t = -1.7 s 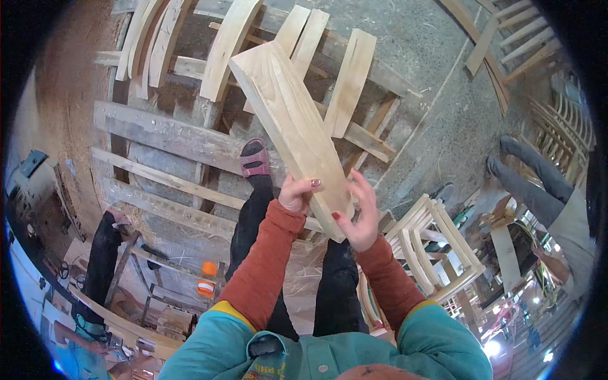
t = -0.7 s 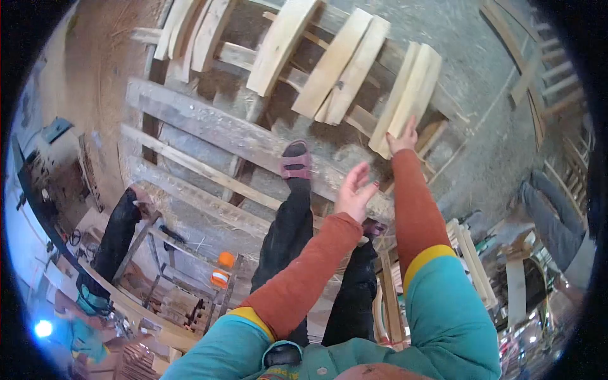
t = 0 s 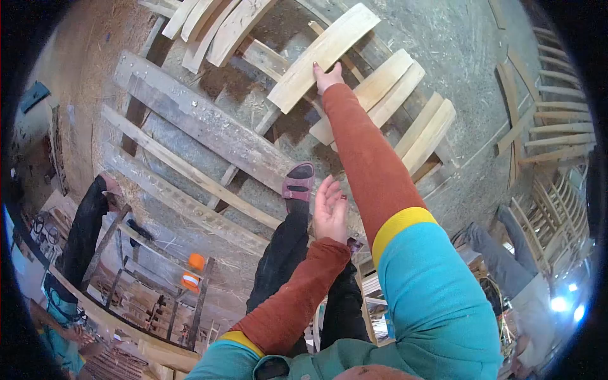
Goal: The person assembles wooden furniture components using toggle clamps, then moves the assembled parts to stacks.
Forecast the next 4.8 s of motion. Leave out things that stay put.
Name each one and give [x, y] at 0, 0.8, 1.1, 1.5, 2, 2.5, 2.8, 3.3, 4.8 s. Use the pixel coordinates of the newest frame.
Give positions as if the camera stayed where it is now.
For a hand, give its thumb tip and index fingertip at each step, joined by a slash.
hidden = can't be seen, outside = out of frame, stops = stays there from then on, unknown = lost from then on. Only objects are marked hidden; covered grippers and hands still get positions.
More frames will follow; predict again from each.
curved wooden plank with dark grain: [429, 136] [429, 136] [429, 136] [429, 136] [429, 136] [429, 136] [427, 148] [417, 153] [413, 147]
pale curved wooden plank: [322, 55] [345, 47] [349, 49] [304, 40] stops
left hand: [341, 198]/[329, 177] [357, 199]/[354, 181] [361, 203]/[359, 182] [364, 200]/[363, 186] [379, 210]/[373, 189] [390, 221]/[386, 202] [392, 230]/[390, 211] [391, 238]/[389, 218] [391, 237]/[389, 220]
right hand: [315, 68]/[342, 61] [345, 52]/[325, 49] [351, 51]/[329, 46] [311, 43]/[315, 38] [387, 117]/[396, 115] [382, 128]/[397, 120] [412, 159]/[441, 161] [404, 167]/[430, 166] [396, 236]/[406, 220]

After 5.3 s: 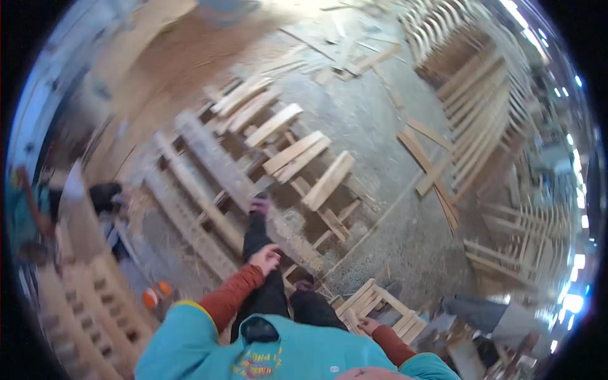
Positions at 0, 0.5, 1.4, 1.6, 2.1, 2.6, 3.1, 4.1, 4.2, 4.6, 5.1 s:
wooden toggle-clamp jig with a red-and-black handle: hidden hidden [93, 336] [93, 336] [93, 336] [93, 336] [93, 336] [88, 338] [89, 339] [82, 332] [59, 283]
left hand: [277, 259]/[277, 249] [237, 367]/[236, 365] outside outside outside outside [92, 360]/[86, 358] [94, 361]/[88, 354] [94, 361]/[87, 354] [89, 355]/[83, 348] [62, 315]/[62, 308]
right hand: [356, 322]/[358, 315] [362, 305]/[362, 292] outside/[165, 374] outside outside [117, 379]/[117, 375] [100, 366]/[97, 354] [96, 358]/[94, 349] [97, 357]/[94, 348] [87, 346]/[83, 338] [59, 284]/[56, 276]

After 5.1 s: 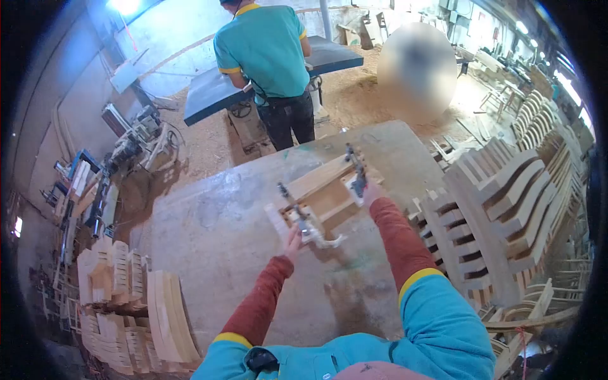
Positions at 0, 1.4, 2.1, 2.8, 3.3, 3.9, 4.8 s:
wooden toggle-clamp jig with a red-and-black handle: [321, 193] [350, 188] stops
left hand: [300, 234]/[297, 225] [261, 327]/[243, 323] [266, 328]/[247, 323] [267, 327]/[251, 319] [266, 330]/[250, 320] [267, 331]/[252, 322] [267, 332]/[254, 323]
right hand: [367, 186]/[367, 174] [387, 327]/[396, 303] [384, 333]/[396, 308] [384, 333]/[397, 310] [385, 332]/[396, 308] stops

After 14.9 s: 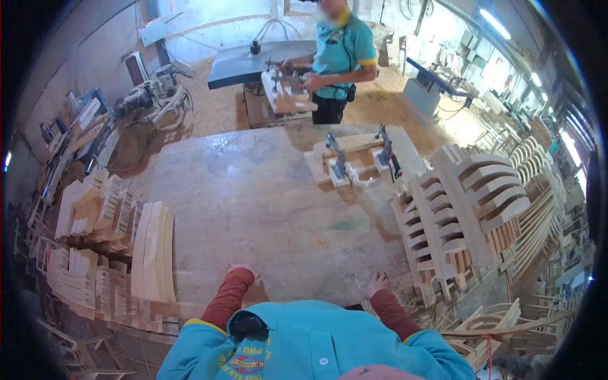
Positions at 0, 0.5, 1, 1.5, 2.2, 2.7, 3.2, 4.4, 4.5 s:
wooden toggle-clamp jig with white-wrapped handles: [287, 91] [287, 91] [236, 192] [232, 197] [235, 240] [287, 246] [271, 251] [272, 260] [280, 256]
left hand: [256, 276]/[246, 270] [255, 269]/[246, 266] [249, 193]/[247, 182] [277, 210]/[273, 214] [229, 278]/[213, 267] [267, 274]/[258, 249] [267, 272]/[259, 250] [266, 262]/[248, 256] [264, 262]/[245, 257]
right hand: [372, 283]/[379, 272] [372, 283]/[379, 271] [371, 288]/[378, 270] [362, 267]/[363, 253] [281, 237]/[284, 231] [344, 273]/[346, 270] [355, 254]/[348, 259] [287, 283]/[288, 301] [302, 273]/[306, 270]

